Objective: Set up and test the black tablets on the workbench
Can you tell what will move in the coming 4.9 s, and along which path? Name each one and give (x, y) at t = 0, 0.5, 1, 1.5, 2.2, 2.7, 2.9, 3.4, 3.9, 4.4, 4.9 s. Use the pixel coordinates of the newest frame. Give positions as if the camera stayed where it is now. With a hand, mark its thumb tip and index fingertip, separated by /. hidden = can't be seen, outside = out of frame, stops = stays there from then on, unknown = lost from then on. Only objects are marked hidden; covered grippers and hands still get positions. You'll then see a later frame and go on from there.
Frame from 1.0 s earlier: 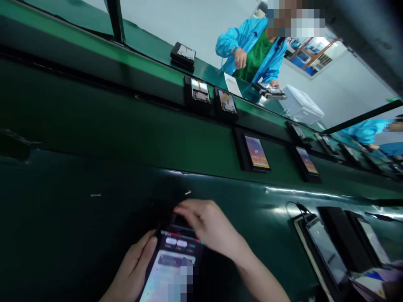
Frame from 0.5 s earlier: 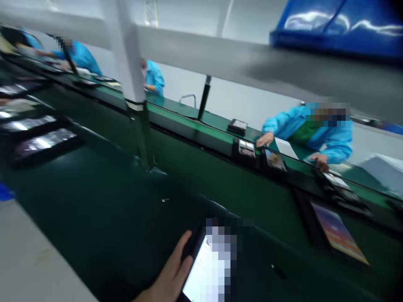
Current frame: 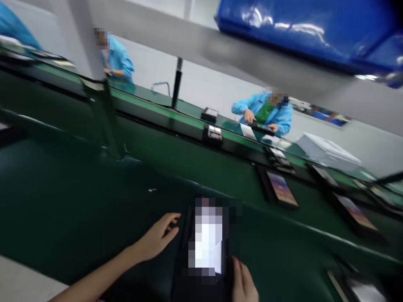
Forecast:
short black cable with silver USB drive: (216, 222) (224, 235) (247, 251) stops
left hand: (176, 227)/(179, 216) (175, 256)/(167, 216) (174, 295)/(166, 243) (176, 287)/(166, 241) (176, 264)/(169, 229) (173, 268)/(170, 228) (173, 266)/(169, 228) (172, 266)/(169, 228) (173, 266)/(169, 228) (173, 268)/(170, 229) (170, 234)/(167, 217)

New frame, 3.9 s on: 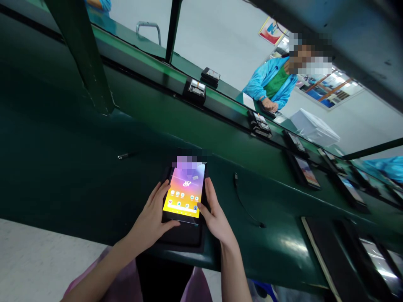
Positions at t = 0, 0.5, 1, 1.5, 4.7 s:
black tablet: (185, 190) (185, 191) (184, 188) (186, 185) (185, 180)
left hand: (175, 218)/(171, 185) (175, 219)/(172, 187) (173, 190)/(167, 176) (180, 172)/(181, 175) unknown
right hand: (199, 202)/(207, 179) (199, 201)/(208, 179) (202, 200)/(214, 181) (206, 197)/(213, 180) (216, 172)/(211, 164)

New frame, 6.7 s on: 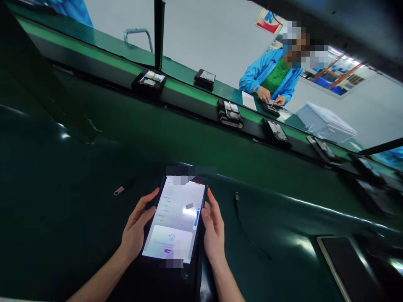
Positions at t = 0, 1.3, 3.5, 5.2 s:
black tablet: (176, 221) (170, 212) (157, 225) hidden
left hand: (156, 204)/(157, 192) (151, 200)/(149, 194) (127, 185)/(178, 194) unknown
right hand: (202, 210)/(207, 191) (171, 235)/(198, 194) (197, 204)/(169, 204) (204, 199)/(187, 215)

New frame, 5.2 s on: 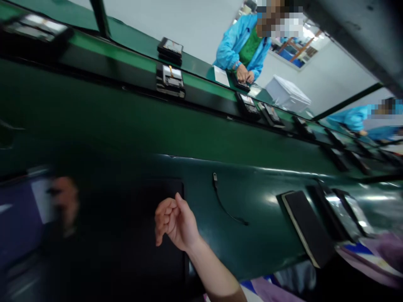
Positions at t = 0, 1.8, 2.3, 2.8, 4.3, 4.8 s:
black tablet: hidden hidden hidden (124, 203) (81, 271) (154, 209)
right hand: (176, 192)/(158, 215) (176, 190)/(163, 206) (178, 188)/(162, 206) (124, 243)/(140, 200) (124, 281)/(138, 222) (155, 241)/(174, 197)

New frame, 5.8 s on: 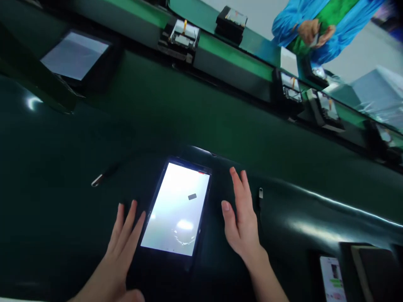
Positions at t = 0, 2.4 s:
left hand: (146, 296)/(143, 213) (160, 264)/(147, 220)
right hand: (223, 203)/(234, 175) (164, 252)/(152, 212)

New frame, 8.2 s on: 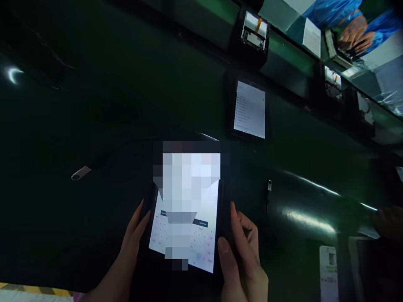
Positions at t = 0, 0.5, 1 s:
right hand: (224, 236)/(233, 207) (218, 224)/(219, 202) (215, 223)/(213, 203)

